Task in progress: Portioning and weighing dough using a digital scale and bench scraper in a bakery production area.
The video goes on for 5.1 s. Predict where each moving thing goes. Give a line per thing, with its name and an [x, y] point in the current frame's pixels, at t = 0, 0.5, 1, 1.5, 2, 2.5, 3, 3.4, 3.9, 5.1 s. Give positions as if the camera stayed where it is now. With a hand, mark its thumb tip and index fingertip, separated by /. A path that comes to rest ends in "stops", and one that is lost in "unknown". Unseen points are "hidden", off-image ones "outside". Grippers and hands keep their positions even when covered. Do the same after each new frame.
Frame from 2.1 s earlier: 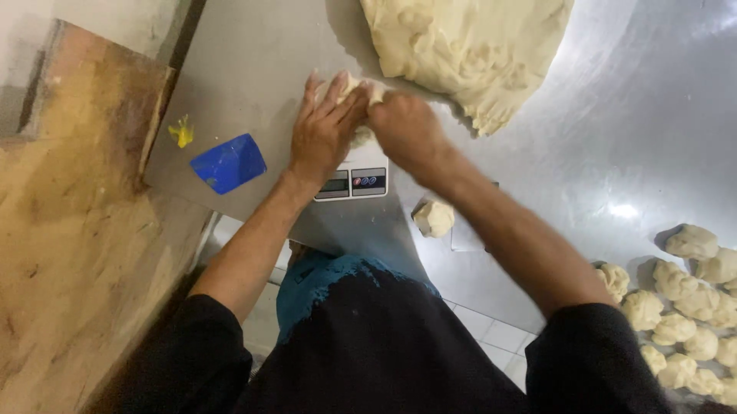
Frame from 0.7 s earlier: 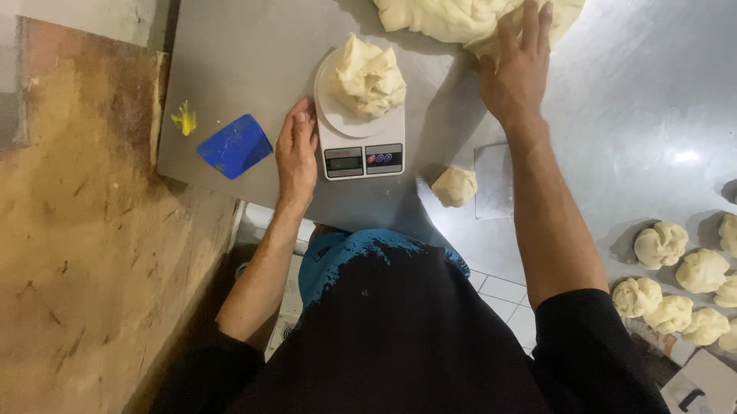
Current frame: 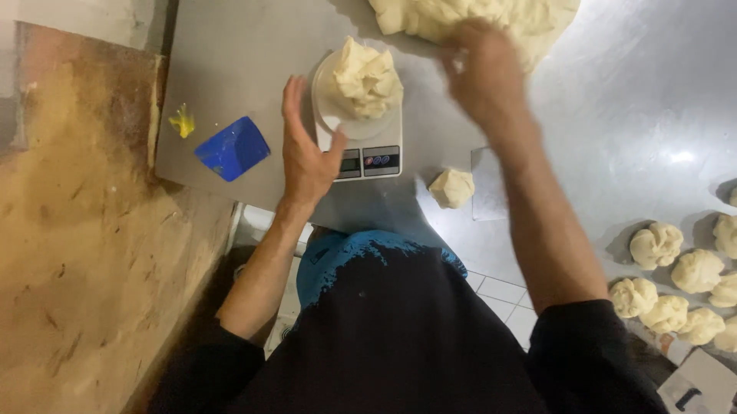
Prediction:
rounded dough portion: [366, 79] [370, 83] [361, 84] [361, 84] [356, 79] [633, 245] [657, 241] outside [675, 223] [675, 223]
white digital kitchen scale: [358, 124] [358, 124] [358, 124] [358, 124] [367, 132] [389, 142] [439, 155] stops
left hand: [335, 121]/[297, 83] [390, 91]/[388, 68] [295, 70]/[277, 26] [264, 81]/[270, 47] [361, 150]/[310, 101] [423, 179]/[370, 118] [695, 241]/[734, 188] [635, 220]/[651, 169] [636, 220]/[640, 193] [448, 204]/[446, 180]
right hand: [437, 64]/[448, 43] [416, 112]/[396, 113] [458, 70]/[502, 12] [464, 64]/[497, 10] [351, 100]/[358, 67] [678, 238]/[650, 196] [730, 244]/[715, 211] outside [683, 243]/[711, 255] [586, 225]/[598, 220]

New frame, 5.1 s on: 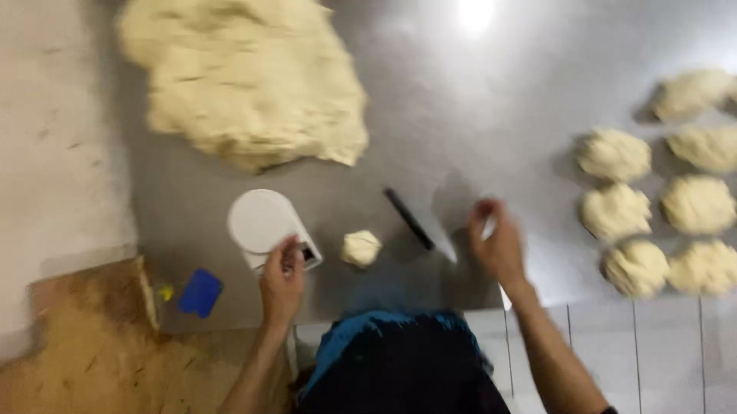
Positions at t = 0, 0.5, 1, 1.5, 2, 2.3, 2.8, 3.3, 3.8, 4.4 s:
rounded dough portion: hidden hidden [316, 134] [302, 159] [319, 171] [284, 204] [179, 222] stops
metal bench scraper with black handle: [405, 228] [386, 228] [335, 93] [368, 192] [302, 142] [304, 177] [392, 184] [423, 199] [406, 202] [399, 210]
white digital kitchen scale: [272, 232] [250, 235] [238, 233] stops
left hand: [303, 252]/[297, 234] [285, 245]/[267, 211] [282, 216]/[275, 199] [298, 160]/[275, 155] [323, 182]/[299, 174] [284, 201]/[260, 190] [167, 238]/[157, 218] [76, 276]/[70, 266] [88, 266]/[85, 255] [186, 230]/[157, 213]
right hand: [470, 208]/[488, 196] [367, 213]/[391, 205] [310, 93]/[310, 91] [337, 166]/[351, 160] [284, 145]/[281, 142] [288, 176]/[290, 158] [359, 173]/[378, 171] [395, 185]/[408, 179] [378, 186]/[391, 186] [370, 192]/[385, 190]

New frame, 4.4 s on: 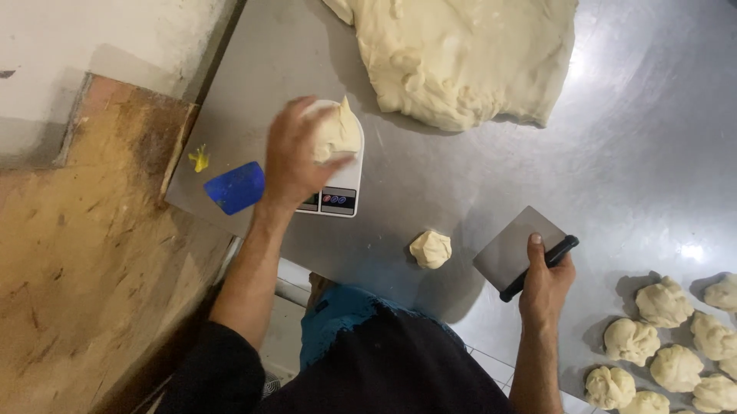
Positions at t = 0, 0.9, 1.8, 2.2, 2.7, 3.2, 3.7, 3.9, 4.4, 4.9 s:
rounded dough portion: [330, 131] [445, 171] [335, 125] [326, 123] stops
metal bench scraper with black handle: [522, 253] [490, 182] [518, 236] [509, 229] [506, 228] [459, 163] [491, 255] [492, 255] [494, 250] [486, 248]
small dough scrap: hidden hidden [461, 155] [468, 158] [460, 168] [448, 173] [437, 173] stops
left hand: [344, 149]/[330, 111] [430, 207]/[451, 178] [331, 149]/[333, 131] [455, 171]/[475, 157] [455, 187]/[468, 167] [447, 183]/[447, 166] [465, 179]/[472, 161] [444, 164]/[449, 142] [285, 117]/[281, 98] [248, 115]/[248, 104]
right hand: [536, 235]/[535, 235] [498, 186]/[518, 172] [524, 236]/[539, 240] [516, 233]/[531, 237] [517, 232]/[532, 233] [467, 167]/[484, 163] [492, 257]/[508, 258] [494, 258]/[511, 261] [492, 251]/[511, 254] [491, 245]/[509, 249]

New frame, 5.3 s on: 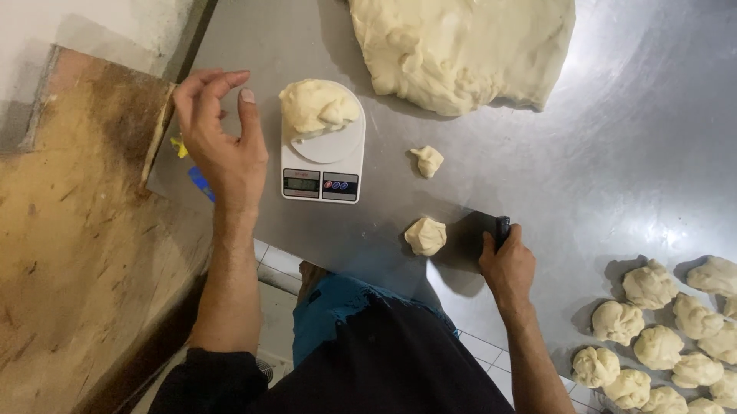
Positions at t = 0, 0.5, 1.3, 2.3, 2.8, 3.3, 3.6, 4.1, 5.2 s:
rounded dough portion: [317, 107] [332, 108] [314, 98] [314, 125] [525, 261] outside outside [721, 261] hidden
metal bench scraper with black handle: [481, 235] [477, 212] [477, 212] [477, 212] [477, 212] [477, 212] [477, 212] [454, 198] [376, 86]
left hand: [248, 95]/[247, 80] [336, 130]/[325, 71] [370, 128]/[367, 99] [350, 209]/[279, 182] [569, 264]/[559, 246] [629, 265]/[630, 221] [457, 217]/[443, 189] [443, 169]/[448, 144] [398, 131]/[379, 106]
right hand: [486, 233]/[504, 238] [451, 184]/[474, 168] [477, 86]/[480, 60] [312, 162]/[312, 118] [597, 295]/[586, 267] outside [712, 228]/outside [456, 212]/[494, 195] [367, 89]/[368, 63]

